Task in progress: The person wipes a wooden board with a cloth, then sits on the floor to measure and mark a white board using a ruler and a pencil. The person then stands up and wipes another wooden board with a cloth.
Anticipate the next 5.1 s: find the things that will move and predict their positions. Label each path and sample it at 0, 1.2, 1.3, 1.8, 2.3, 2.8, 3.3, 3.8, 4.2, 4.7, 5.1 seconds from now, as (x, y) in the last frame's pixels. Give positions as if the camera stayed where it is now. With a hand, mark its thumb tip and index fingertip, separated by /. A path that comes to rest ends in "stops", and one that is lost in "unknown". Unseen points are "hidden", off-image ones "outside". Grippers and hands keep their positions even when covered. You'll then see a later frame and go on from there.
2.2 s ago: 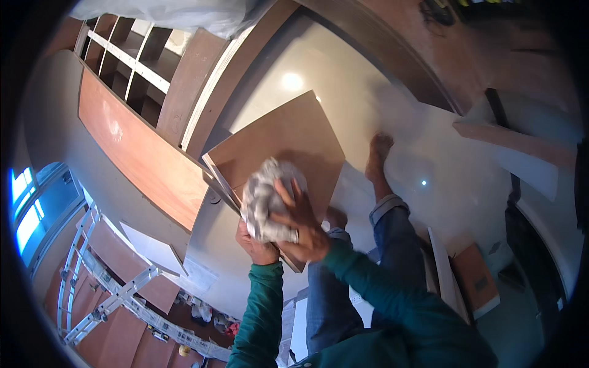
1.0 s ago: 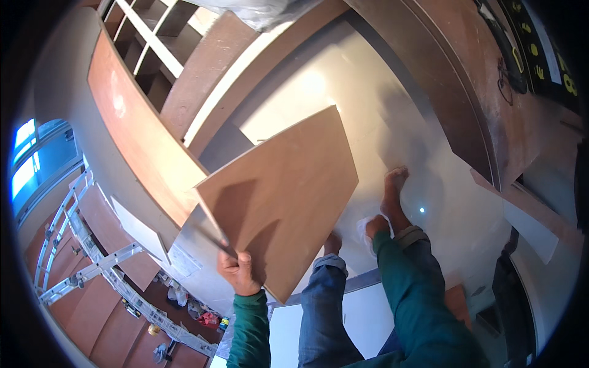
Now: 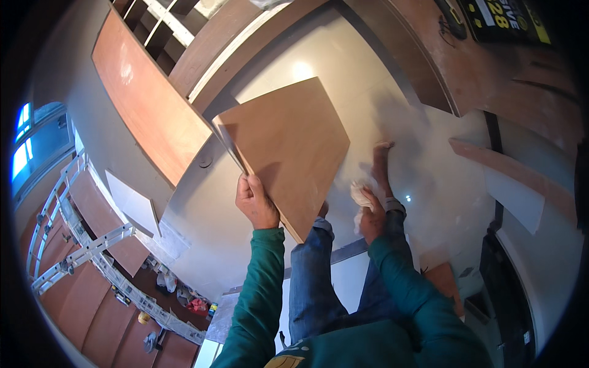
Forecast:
brown plywood board: (290, 147) (302, 153) (302, 154) (307, 135) (245, 215) (208, 350) (229, 340) (238, 322) (237, 322) (242, 322) (243, 320)
white cloth: (361, 201) (366, 189) (370, 185) (377, 179) outside stops
steel ruler: (228, 151) (257, 155) (260, 152) (303, 133) (296, 120) (227, 264) (240, 304) (254, 315) (258, 316) (266, 317) (269, 318)
left hand: (253, 172)/(257, 167) (281, 165)/(293, 162) (287, 162)/(298, 160) (338, 147)/(328, 156) (327, 145)/(319, 150) (252, 278)/(258, 278) (252, 305)/(260, 308) (261, 314)/(268, 316) (263, 315)/(269, 316) (271, 318)/(275, 320) (276, 323)/(277, 323)
right hand: (362, 210)/(359, 193) (374, 191)/(368, 174) (381, 182)/(375, 165) (386, 173)/(376, 150) outside (410, 141)/(410, 123) (383, 154)/(389, 139) (342, 129)/(335, 119) (218, 183)/(225, 174) (209, 226)/(214, 218) (205, 232)/(210, 223)

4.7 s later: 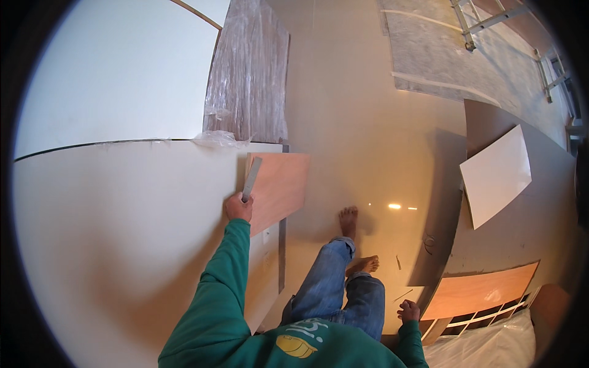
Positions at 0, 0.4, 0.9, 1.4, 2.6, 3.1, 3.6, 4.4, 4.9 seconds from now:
steel ruler: (251, 179) (248, 184) (236, 182) (458, 183) (497, 206) (506, 216) (458, 300) (482, 348) (462, 328)
white laminated board: (497, 175) (497, 175) (497, 175) (497, 175) (498, 175) (509, 190) (476, 279) (480, 310) (467, 304)
left hand: (252, 197)/(246, 200) (241, 201)/(238, 196) (234, 199)/(228, 192) (465, 181)/(458, 189) (483, 143)/(470, 147) (509, 154)/(496, 155) (472, 254)/(461, 250) (500, 290)/(493, 285) (474, 280)/(464, 271)
right hand: (404, 303)/(403, 301) (406, 294)/(405, 292) (420, 278)/(420, 277) (452, 216)/(458, 203) (485, 219)/(482, 221) (491, 229)/(486, 230) (439, 309)/(435, 311) (467, 348)/(465, 343) (449, 332)/(439, 329)

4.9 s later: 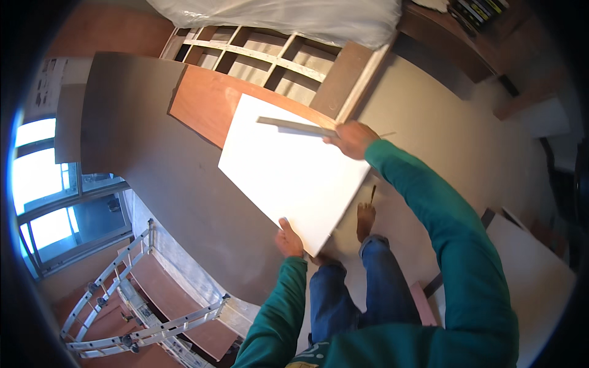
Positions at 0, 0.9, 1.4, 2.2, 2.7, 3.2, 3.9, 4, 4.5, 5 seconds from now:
steel ruler: (296, 127) (338, 120) (388, 119) (418, 291) (413, 297) (389, 255) (422, 238) (416, 238) (422, 229) (411, 216)
white laminated board: (291, 171) (308, 153) (355, 179) stops
left hand: (282, 219)/(296, 227) (317, 202)/(318, 214) (315, 208)/(317, 213) (384, 291)/(387, 286) (401, 219)/(407, 209) (409, 134)/(407, 126) (366, 158)/(388, 163) (381, 185)/(398, 182) (411, 202)/(407, 205) (429, 178)/(429, 194)
right hand: (325, 140)/(344, 141) (358, 134)/(366, 133) (392, 152)/(392, 154) (401, 306)/(396, 311) (402, 303)/(397, 308) (368, 277)/(364, 277) (412, 246)/(407, 227) (412, 239)/(407, 222) (422, 223)/(419, 210) (398, 242)/(411, 247)

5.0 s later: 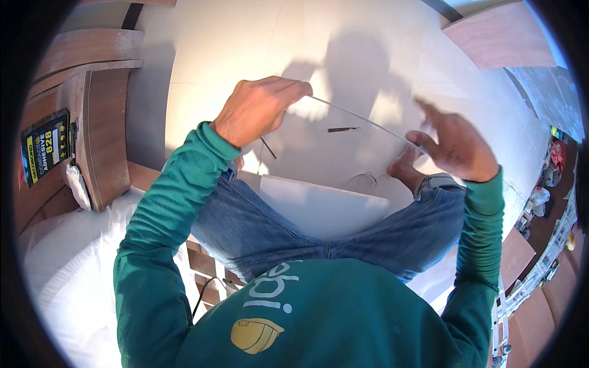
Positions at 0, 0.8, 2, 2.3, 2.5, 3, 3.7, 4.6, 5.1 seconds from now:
steel ruler: (359, 117) (500, 125) (319, 199) (323, 194) (322, 195) (317, 200) (316, 199) (328, 196) (332, 190)
left hand: (278, 98)/(307, 88) (301, 189)/(308, 181) (284, 178)/(285, 175) (289, 174)/(290, 173) (287, 171)/(289, 169) (283, 176)/(285, 174) (282, 176)/(284, 172) (297, 181)/(296, 178) (300, 182)/(295, 181)
right hand: (412, 137)/(416, 99) (467, 164)/(464, 149) (352, 224)/(372, 230) (353, 218)/(374, 220) (354, 223)/(373, 225) (349, 228)/(368, 230) (345, 224)/(367, 229) (355, 218)/(375, 220) (353, 206)/(371, 210)

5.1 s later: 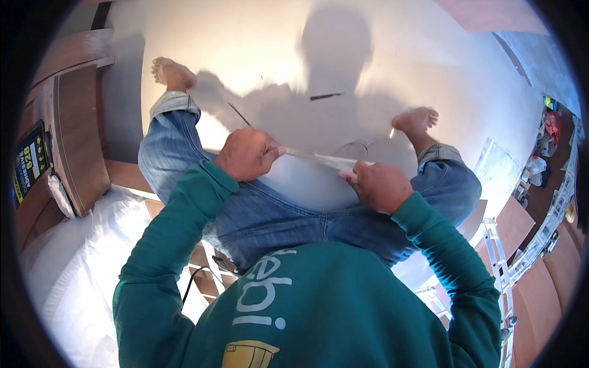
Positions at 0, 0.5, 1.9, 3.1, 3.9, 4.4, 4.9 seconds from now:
steel ruler: (318, 159) (333, 163) (362, 166) (449, 73) (388, 47) (360, 77) (320, 154)
left hand: (281, 153)/(276, 153) (305, 169)/(305, 155) (338, 173)/(330, 166) (365, 145)/(371, 134) (399, 93)/(396, 95) (340, 117)/(320, 124) (301, 174)/(276, 161)
right hand: (343, 174)/(364, 178) (357, 179)/(378, 184) (384, 179)/(396, 185) (442, 116)/(430, 133) (399, 119)/(394, 113) (408, 104)/(416, 83) (360, 153)/(351, 139)

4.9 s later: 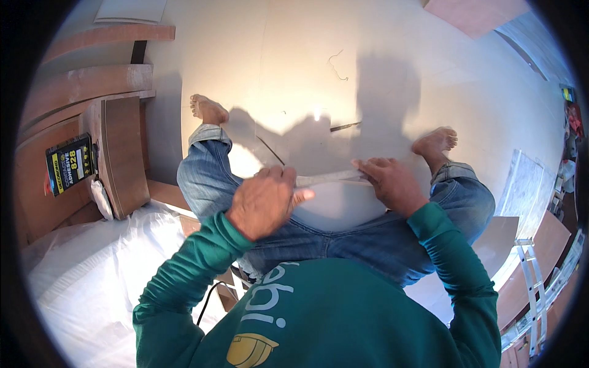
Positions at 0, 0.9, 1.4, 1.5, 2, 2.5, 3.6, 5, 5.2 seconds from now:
steel ruler: (327, 177) (312, 184) (317, 186) (316, 185) (316, 182) (308, 188) (304, 182) (286, 181) (285, 180)
left hand: (306, 193)/(285, 182) (290, 191)/(273, 189) (292, 193)/(275, 190) (291, 191)/(275, 189) (291, 186)/(276, 183) (278, 194)/(262, 194) (281, 182)/(267, 180) (254, 181)/(242, 187) (252, 176)/(243, 184)
right hand: (368, 175)/(360, 162) (350, 217)/(358, 184) (351, 214)/(358, 181) (351, 216)/(358, 183) (350, 219)/(360, 185) (341, 219)/(353, 186) (337, 214)/(354, 186) (326, 211)/(331, 180) (328, 211)/(331, 181)

